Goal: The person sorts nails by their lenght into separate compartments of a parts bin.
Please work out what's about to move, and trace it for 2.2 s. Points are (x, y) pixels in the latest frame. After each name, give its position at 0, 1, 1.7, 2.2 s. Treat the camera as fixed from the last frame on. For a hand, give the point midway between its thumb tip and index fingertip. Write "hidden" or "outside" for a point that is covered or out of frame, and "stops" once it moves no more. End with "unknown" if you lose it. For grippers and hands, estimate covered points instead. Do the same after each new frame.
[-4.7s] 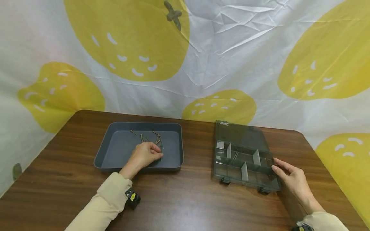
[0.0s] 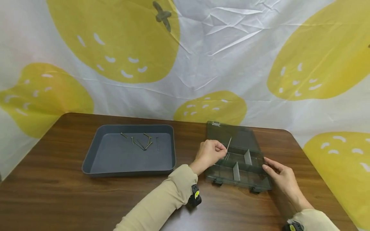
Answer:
thin silver nail: (229, 144) (230, 150) (229, 155) (227, 156)

